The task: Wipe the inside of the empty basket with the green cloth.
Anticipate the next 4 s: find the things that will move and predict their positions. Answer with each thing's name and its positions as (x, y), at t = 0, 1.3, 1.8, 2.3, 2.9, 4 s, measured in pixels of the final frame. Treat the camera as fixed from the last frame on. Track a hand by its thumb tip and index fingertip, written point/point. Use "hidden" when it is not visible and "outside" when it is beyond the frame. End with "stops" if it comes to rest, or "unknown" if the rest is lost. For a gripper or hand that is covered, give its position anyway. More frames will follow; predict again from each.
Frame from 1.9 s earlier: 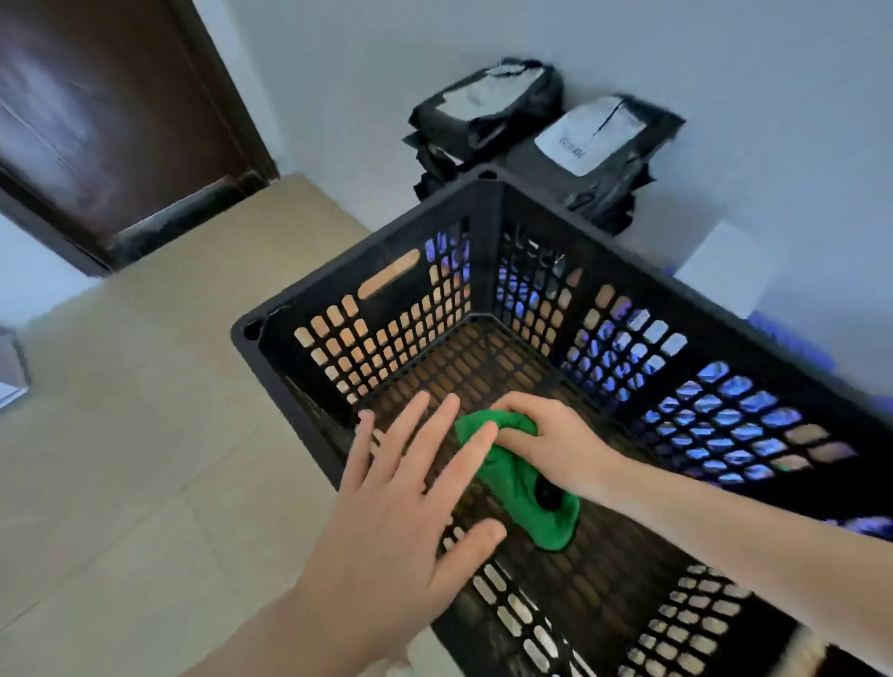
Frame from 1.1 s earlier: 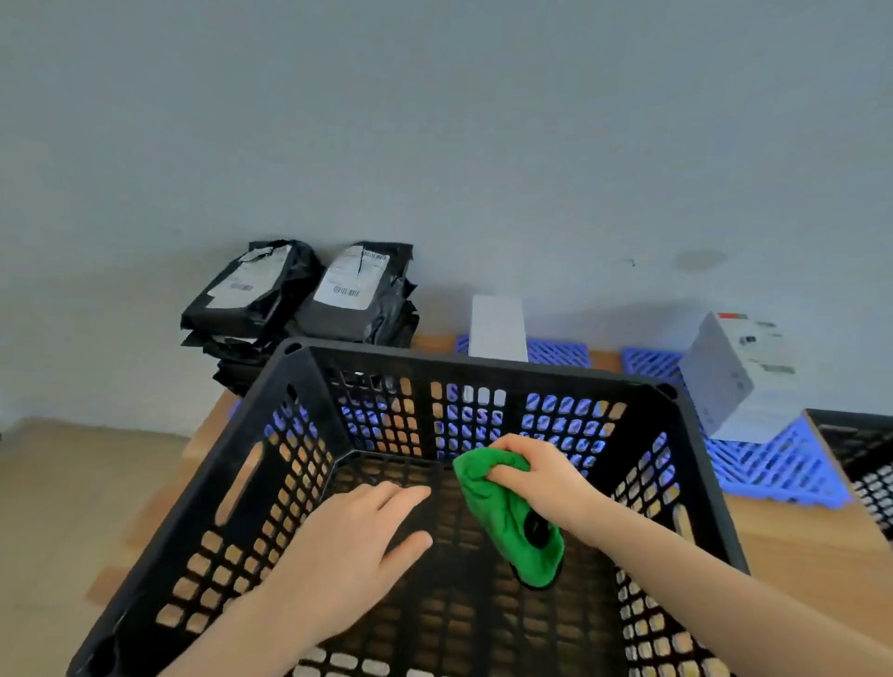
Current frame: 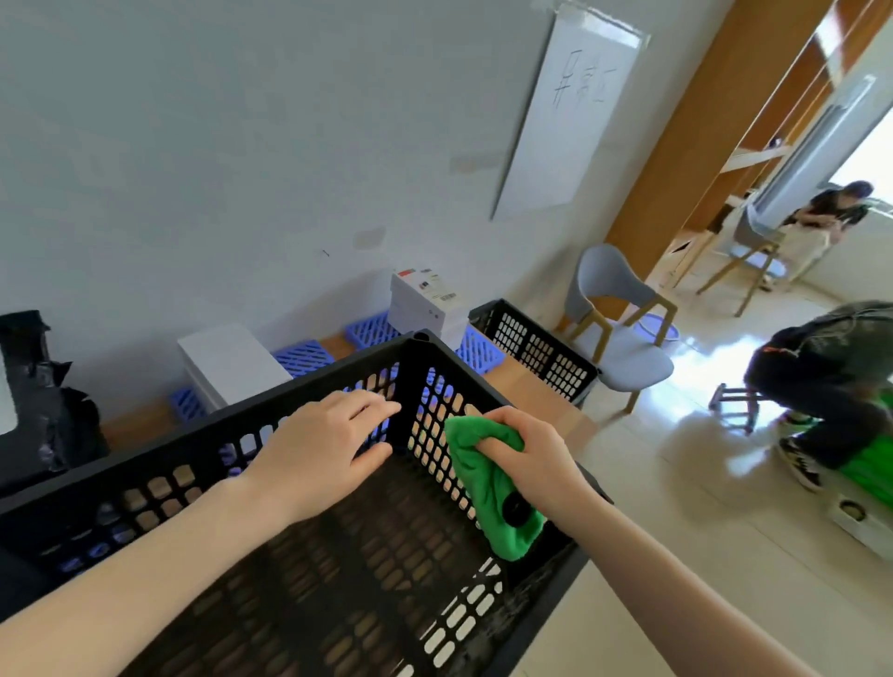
green cloth with black trim: (493, 486) (496, 587) (458, 630) (474, 614) (448, 659) (453, 669)
left hand: (390, 443)/(398, 402) (426, 383)/(437, 342) (431, 386)/(443, 339) unknown
right hand: (476, 437)/(470, 431) (496, 559)/(482, 559) (463, 608)/(460, 607) (478, 591)/(468, 597) (450, 643)/(434, 651) (460, 654)/(436, 671)

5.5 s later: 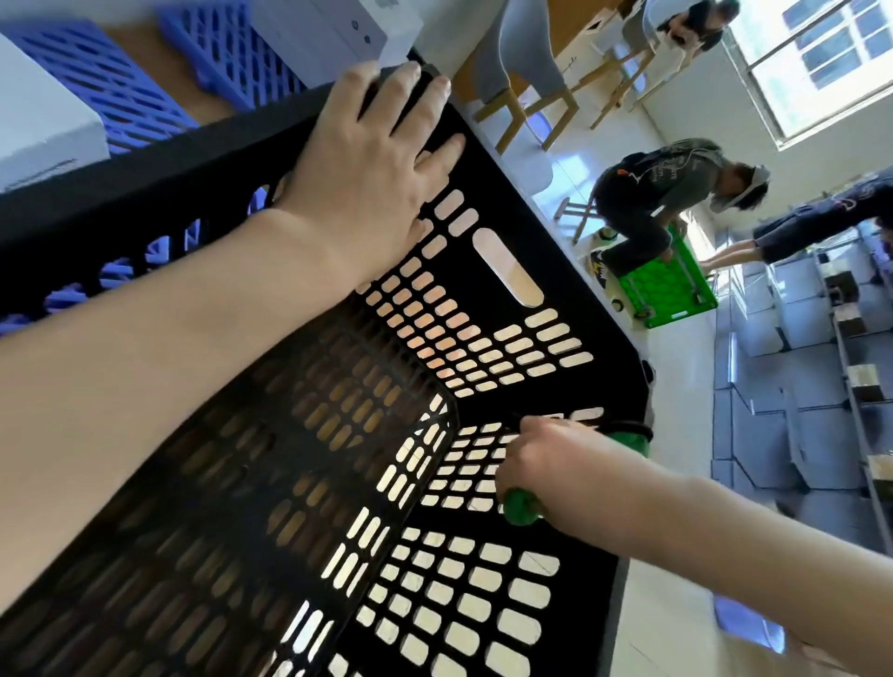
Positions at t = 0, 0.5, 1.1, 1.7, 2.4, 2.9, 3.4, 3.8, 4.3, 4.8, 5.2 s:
green cloth with black trim: (525, 505) (438, 510) (362, 422) (3, 584) outside outside outside outside outside (3, 520) (284, 673)
left hand: (440, 214)/(472, 117) (370, 206)/(416, 127) unknown
right hand: (519, 484)/(495, 499) (427, 506)/(380, 486) (333, 423)/(271, 418) (51, 568)/outside outside (57, 627)/outside outside (20, 628)/outside outside (64, 481)/outside (302, 633)/outside

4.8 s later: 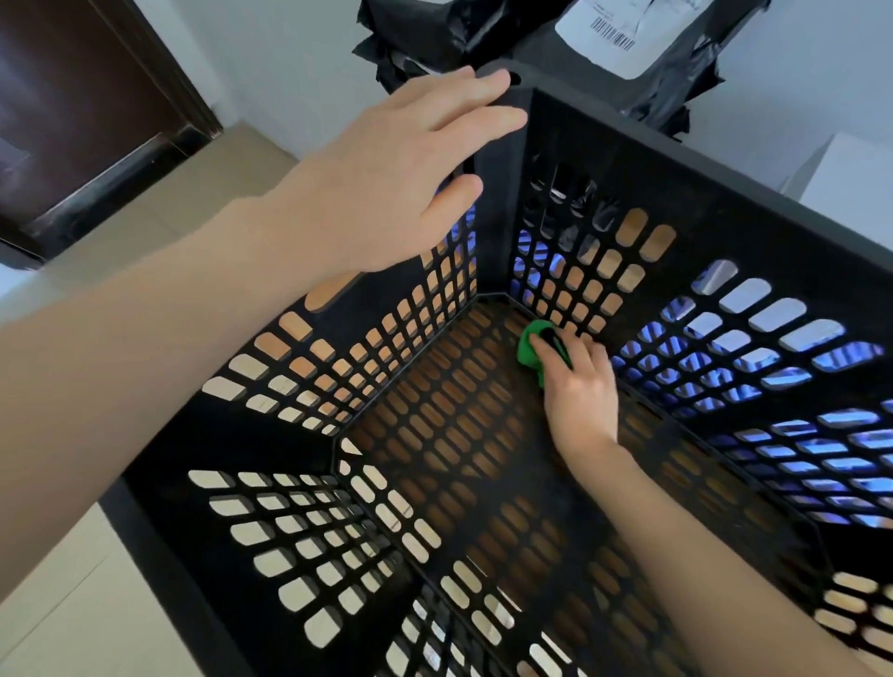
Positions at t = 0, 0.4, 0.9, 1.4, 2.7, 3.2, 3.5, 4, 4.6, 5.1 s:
green cloth with black trim: (539, 348) (405, 514) (557, 379) (536, 412) (553, 497) (567, 508) (475, 586) (507, 640) (583, 462) (578, 453)
left hand: (467, 163)/(508, 94) (467, 164)/(507, 98) (468, 161)/(511, 90) (467, 163)/(510, 92) (471, 172)/(510, 107) (471, 168)/(505, 102) (471, 166)/(504, 98) (469, 162)/(502, 91) (470, 171)/(506, 104) (487, 183)/(519, 114)
right hand: (558, 370)/(547, 337) (427, 532)/(395, 512) (580, 404)/(569, 368) (569, 440)/(544, 403) (587, 530)/(549, 481) (584, 549)/(564, 497) (486, 623)/(456, 602) outside/(503, 675) (579, 520)/(572, 470) (588, 498)/(587, 458)

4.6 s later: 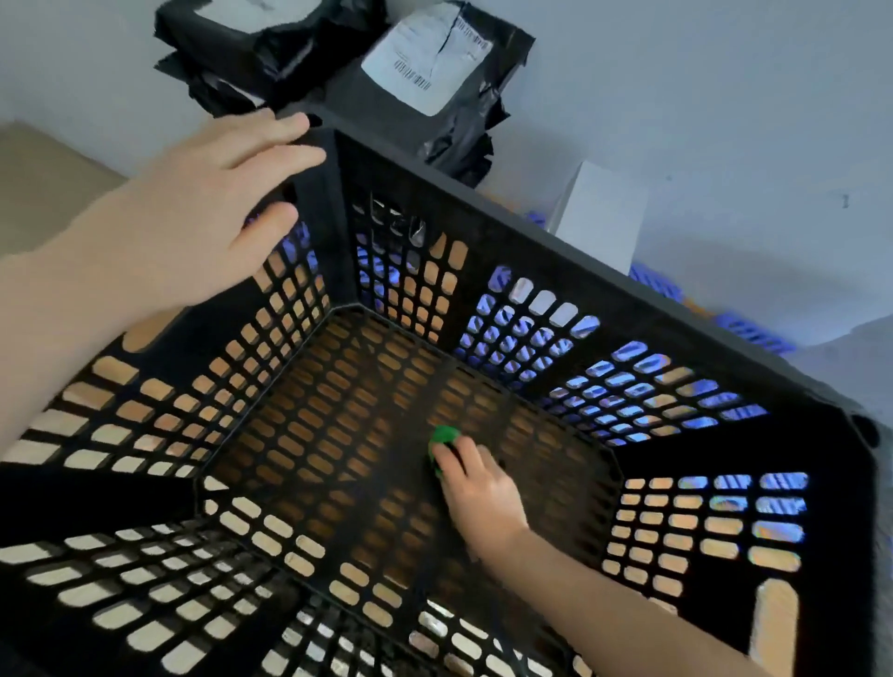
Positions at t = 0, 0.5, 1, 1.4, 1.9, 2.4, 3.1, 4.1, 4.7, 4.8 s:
green cloth with black trim: (444, 441) (439, 434) (453, 545) (518, 574) (548, 641) (534, 653) (460, 444) (604, 467) (601, 493) (592, 501)
left hand: (284, 200)/(309, 140) (301, 211)/(325, 147) (310, 246)/(333, 164) (471, 319)/(543, 268) (652, 374)/(741, 386) (671, 402)/(768, 423) (681, 387)/(766, 417) (709, 371)/(805, 411) stops
right hand: (447, 492)/(435, 450) (452, 470)/(446, 437) (446, 518)/(448, 480) (503, 539)/(529, 502) (592, 603)/(643, 619) (518, 672)/outside (427, 457)/(465, 448) (597, 466)/(627, 475) (573, 503)/(617, 511) (582, 521)/(626, 520)

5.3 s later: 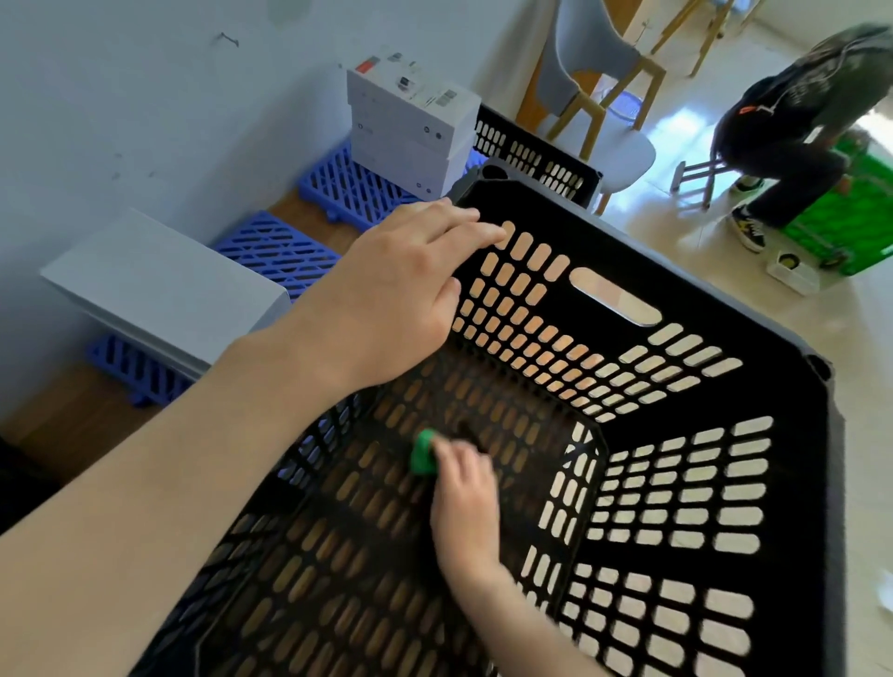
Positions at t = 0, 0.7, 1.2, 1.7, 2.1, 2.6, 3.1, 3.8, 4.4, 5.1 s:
green cloth with black trim: (426, 452) (437, 520) (534, 448) (431, 550) (504, 480) hidden hidden hidden hidden hidden
left hand: (448, 276)/(494, 223) (443, 274)/(496, 218) (448, 271)/(503, 217) (447, 266)/(487, 218) (391, 355)/(417, 300) unknown
right hand: (441, 479)/(437, 440) (437, 582)/(437, 520) (530, 503)/(533, 461) (436, 562)/(448, 523) (478, 459)/(466, 381) unknown

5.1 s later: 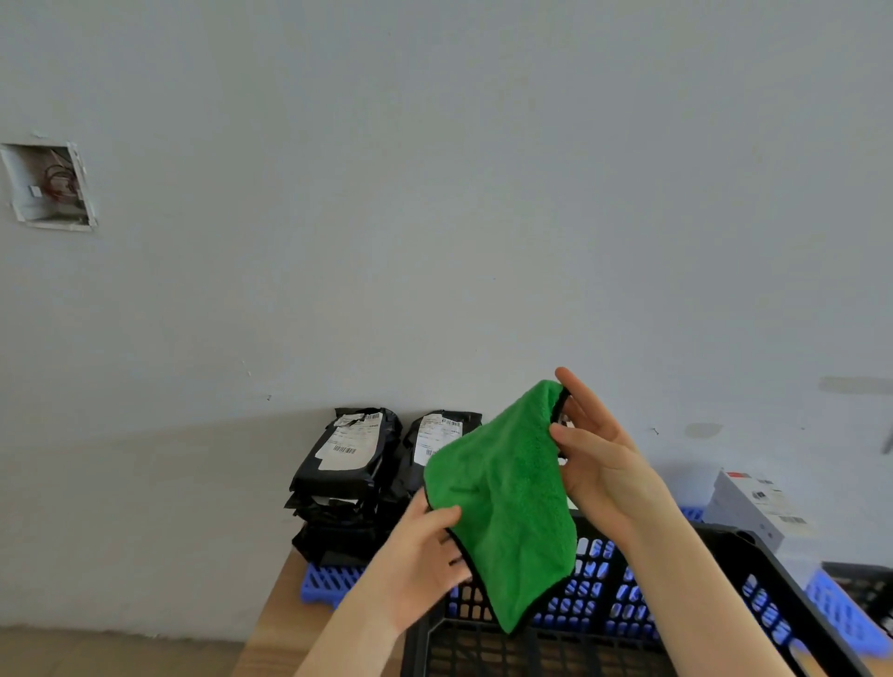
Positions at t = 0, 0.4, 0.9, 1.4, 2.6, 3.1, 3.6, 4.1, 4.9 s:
green cloth with black trim: (502, 503) (498, 483) (491, 471) (482, 475) (266, 630) outside outside stops
left hand: (477, 512)/(470, 481) (443, 494)/(439, 431) (433, 433)/(423, 433) (460, 417)/(467, 405) (255, 653)/(269, 587) outside/(291, 637) (274, 617)/(282, 587) (355, 560)/(363, 537) (616, 559)/(606, 533)
right hand: (548, 432)/(547, 372) (575, 473)/(567, 421) (571, 453)/(575, 449) (505, 437)/(497, 423) (272, 661)/(309, 585) outside/(324, 655) (297, 617)/(314, 588) (392, 579)/(393, 548) (692, 564)/(672, 548)

